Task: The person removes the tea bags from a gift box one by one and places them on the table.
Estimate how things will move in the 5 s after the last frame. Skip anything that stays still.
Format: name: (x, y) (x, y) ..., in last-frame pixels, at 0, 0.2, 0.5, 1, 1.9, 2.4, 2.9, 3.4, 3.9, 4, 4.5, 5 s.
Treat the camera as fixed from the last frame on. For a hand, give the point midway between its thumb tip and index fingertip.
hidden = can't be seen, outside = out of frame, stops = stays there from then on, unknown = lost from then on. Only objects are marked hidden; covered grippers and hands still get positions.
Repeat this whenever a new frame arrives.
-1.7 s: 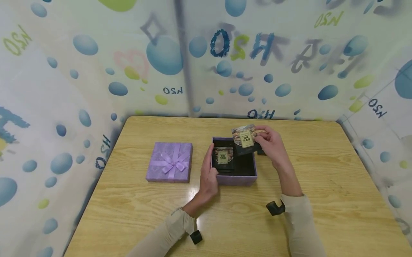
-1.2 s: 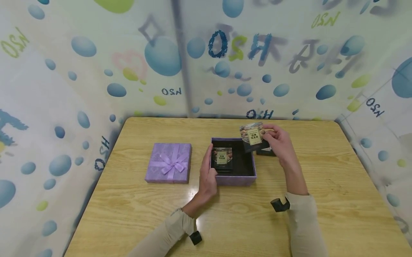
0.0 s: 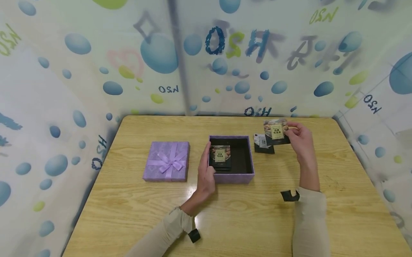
black tea bag with yellow label: (277, 132) (279, 133) (280, 135) (282, 138) (284, 144) (285, 143) (285, 143) (281, 143) stops
right hand: (283, 126) (285, 127) (286, 130) (289, 133) (291, 140) (294, 141) (295, 142) (295, 141) (287, 133) (281, 132) (253, 131) (222, 143)

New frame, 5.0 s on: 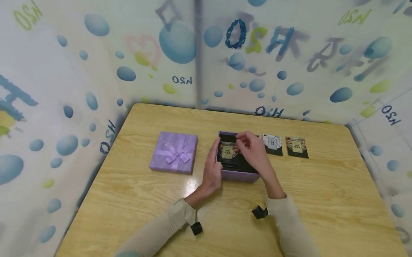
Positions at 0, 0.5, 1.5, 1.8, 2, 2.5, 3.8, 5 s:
black tea bag with yellow label: (227, 153) (227, 153) (226, 153) (226, 153) (226, 152) (227, 152) (228, 149) (239, 144)
right hand: (233, 140) (230, 148) (232, 145) (230, 148) (228, 148) (229, 146) (230, 143) (245, 140)

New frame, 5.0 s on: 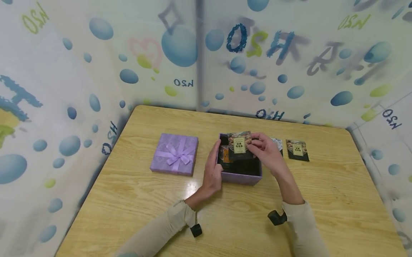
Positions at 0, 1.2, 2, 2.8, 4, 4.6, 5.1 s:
black tea bag with yellow label: (239, 146) (256, 140) (273, 137) (288, 136) (304, 137) (311, 140) (314, 144)
right hand: (245, 142) (260, 137) (279, 130) (293, 131) (310, 133) (316, 136) (321, 140)

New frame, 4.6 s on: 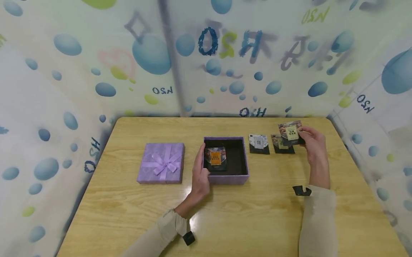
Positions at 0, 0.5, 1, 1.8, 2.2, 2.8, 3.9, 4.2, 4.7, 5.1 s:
black tea bag with yellow label: (292, 133) (297, 136) (304, 138) (308, 143) (308, 144) (307, 145) (302, 146) stops
right hand: (296, 129) (302, 132) (308, 134) (312, 139) (313, 140) (313, 142) (311, 136) (308, 132) (292, 126) (275, 125)

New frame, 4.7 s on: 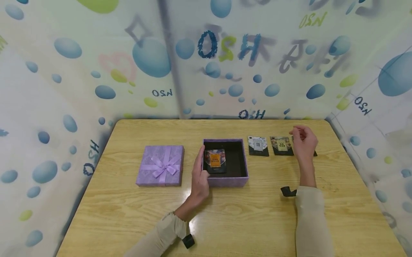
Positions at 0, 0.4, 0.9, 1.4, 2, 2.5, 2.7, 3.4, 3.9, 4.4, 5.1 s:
right hand: (291, 127) (274, 126) (249, 132) (221, 147) (215, 156) (215, 156) (215, 157) (211, 160) (213, 154) (212, 158) (213, 154)

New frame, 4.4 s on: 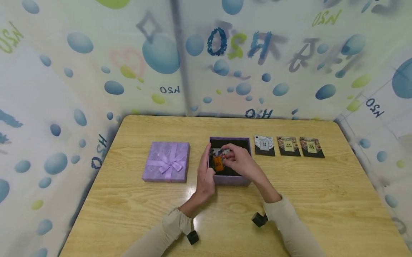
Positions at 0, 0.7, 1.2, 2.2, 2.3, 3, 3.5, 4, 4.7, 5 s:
black tea bag with orange label: (219, 163) (219, 161) (224, 158) (251, 157) (254, 157) (266, 157) (269, 168) stops
right hand: (218, 156) (220, 152) (227, 146) (256, 146) (259, 146) (270, 146) (271, 158) stops

